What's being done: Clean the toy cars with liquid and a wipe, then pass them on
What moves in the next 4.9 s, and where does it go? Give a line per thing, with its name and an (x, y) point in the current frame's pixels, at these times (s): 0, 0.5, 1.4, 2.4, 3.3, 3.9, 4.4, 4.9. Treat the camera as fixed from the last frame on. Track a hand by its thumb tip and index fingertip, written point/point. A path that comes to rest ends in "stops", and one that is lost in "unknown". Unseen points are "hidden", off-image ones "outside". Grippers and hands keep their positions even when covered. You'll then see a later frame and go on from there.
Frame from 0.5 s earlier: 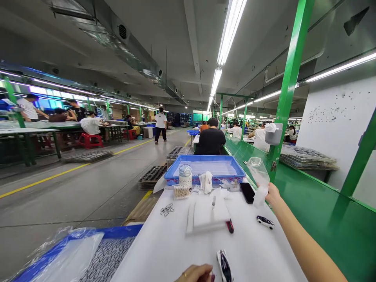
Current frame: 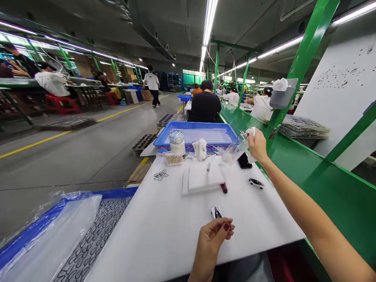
white wipe: (251, 134) (239, 154) (244, 202) (213, 216) (235, 208) (227, 215) (227, 215) (229, 213)
clear bottle with white cap: (235, 151) (230, 157) stops
left hand: (229, 223)/(232, 222) (222, 223)/(226, 223) (217, 220)/(221, 221) (213, 221)/(213, 222) (215, 223)/(214, 219) (220, 221)/(221, 215) (216, 221)/(216, 210) (216, 224)/(218, 204)
right hand: (248, 135)/(248, 133) (237, 136)/(237, 139) (254, 197)/(253, 201) (219, 222)/(214, 220) (235, 211)/(233, 212) (226, 215)/(225, 217) (225, 215)/(224, 218) (228, 212)/(227, 216)

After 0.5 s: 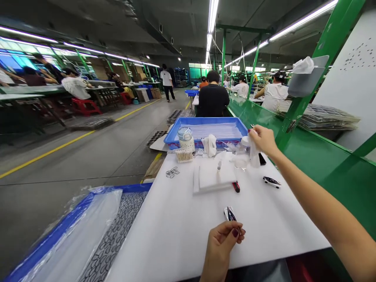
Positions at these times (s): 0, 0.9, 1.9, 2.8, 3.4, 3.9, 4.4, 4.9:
white wipe: (253, 150) (259, 202) (228, 220) (251, 211) (241, 216) (242, 216) (244, 214) (241, 220)
left hand: (237, 226)/(241, 225) (232, 224)/(236, 223) (227, 225)/(227, 225) (230, 225)/(228, 220) (234, 222)/(235, 216) (230, 221)/(229, 210) (229, 224)/(231, 203) (226, 225)/(230, 215)
right hand: (251, 130)/(251, 134) (271, 198)/(270, 201) (234, 226)/(228, 224) (251, 214)/(249, 215) (240, 215)/(239, 217) (239, 216)/(238, 218) (242, 213)/(241, 217) (243, 226)/(238, 223)

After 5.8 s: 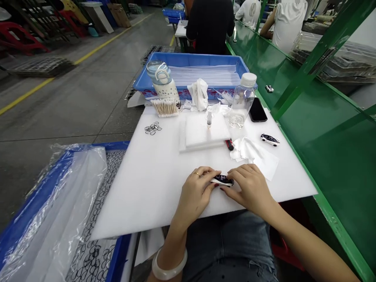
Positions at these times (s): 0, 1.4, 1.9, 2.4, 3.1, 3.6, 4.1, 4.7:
clear plastic syringe: (209, 118) (209, 118) (210, 123) (232, 136) (260, 171) (251, 173) (254, 176) (258, 176)
white and black toy car: (223, 180) (361, 213) stops
white and black toy car: (270, 139) (220, 172) (217, 190) (227, 195) (226, 188) stops
left hand: (213, 180)/(221, 172) (207, 186)/(209, 166) (215, 200)/(221, 186) (228, 202)/(228, 183) (228, 192)/(227, 180) stops
right hand: (222, 183)/(226, 179) (235, 168)/(224, 162) (210, 128)/(211, 128) (223, 141)/(219, 140) (292, 155)/(260, 183) (277, 155)/(253, 184) (276, 162)/(254, 187) (284, 161)/(255, 188)

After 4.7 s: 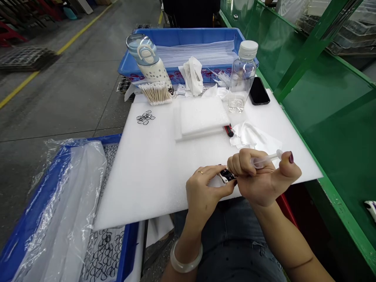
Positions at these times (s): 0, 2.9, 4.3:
clear plastic syringe: (261, 161) (212, 101) (212, 101)
white wipe: (250, 137) (293, 101) (281, 116)
clear bottle with white cap: (242, 78) (242, 78) (292, 92)
white and black toy car: (227, 175) (221, 167) (221, 167)
right hand: (295, 141)/(258, 174) (308, 50)/(314, 58) (293, 105)/(293, 95)

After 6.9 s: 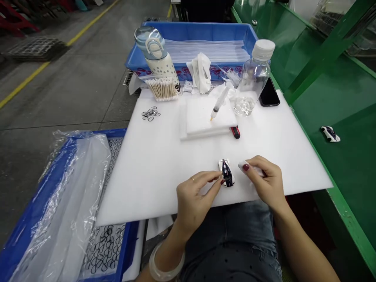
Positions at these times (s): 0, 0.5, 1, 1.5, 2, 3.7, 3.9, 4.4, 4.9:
white wipe: (244, 166) (239, 170) (238, 170) (238, 170) (247, 166) (271, 149) stops
white and black toy car: (226, 172) (225, 172) (226, 173) (225, 174) (226, 174) (352, 163) stops
white and black toy car: (330, 134) (330, 134) (330, 134) (330, 134) (330, 134) hidden (360, 174) (213, 181) (225, 183)
left hand: (220, 180)/(222, 175) (226, 178)/(227, 171) (222, 176)/(224, 166) (221, 177)/(225, 167) (224, 184)/(234, 164) unknown
right hand: (245, 166)/(241, 168) (235, 171)/(233, 171) (233, 173)/(233, 173) (232, 172)/(233, 174) (246, 168)/(241, 169) (342, 153)/(350, 148) (356, 174)/(364, 167) (221, 176)/(211, 178) (213, 109)/(215, 118)

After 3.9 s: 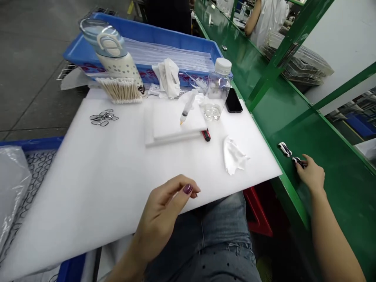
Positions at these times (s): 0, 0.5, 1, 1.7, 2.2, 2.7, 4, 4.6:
clear plastic syringe: (187, 108) (187, 108) (190, 106) (218, 135) (231, 151) (229, 154) (180, 105) (182, 106)
white and black toy car: (300, 162) (181, 184) (197, 187) (201, 176) (200, 174) (199, 175) (205, 184) (203, 182)
left hand: (189, 181)/(198, 194) (184, 185)/(187, 162) (199, 198)/(204, 172) (207, 180)/(203, 166) (206, 177)/(203, 167) (206, 177)/(204, 168) (203, 191)/(203, 174) (198, 187)/(201, 166)
right hand: (297, 162)/(301, 156) (192, 176)/(183, 180) (182, 112)/(185, 121) (208, 144)/(205, 135) (253, 135)/(229, 166) (246, 137)/(228, 166) (175, 82)/(172, 102) (241, 115)/(237, 109)

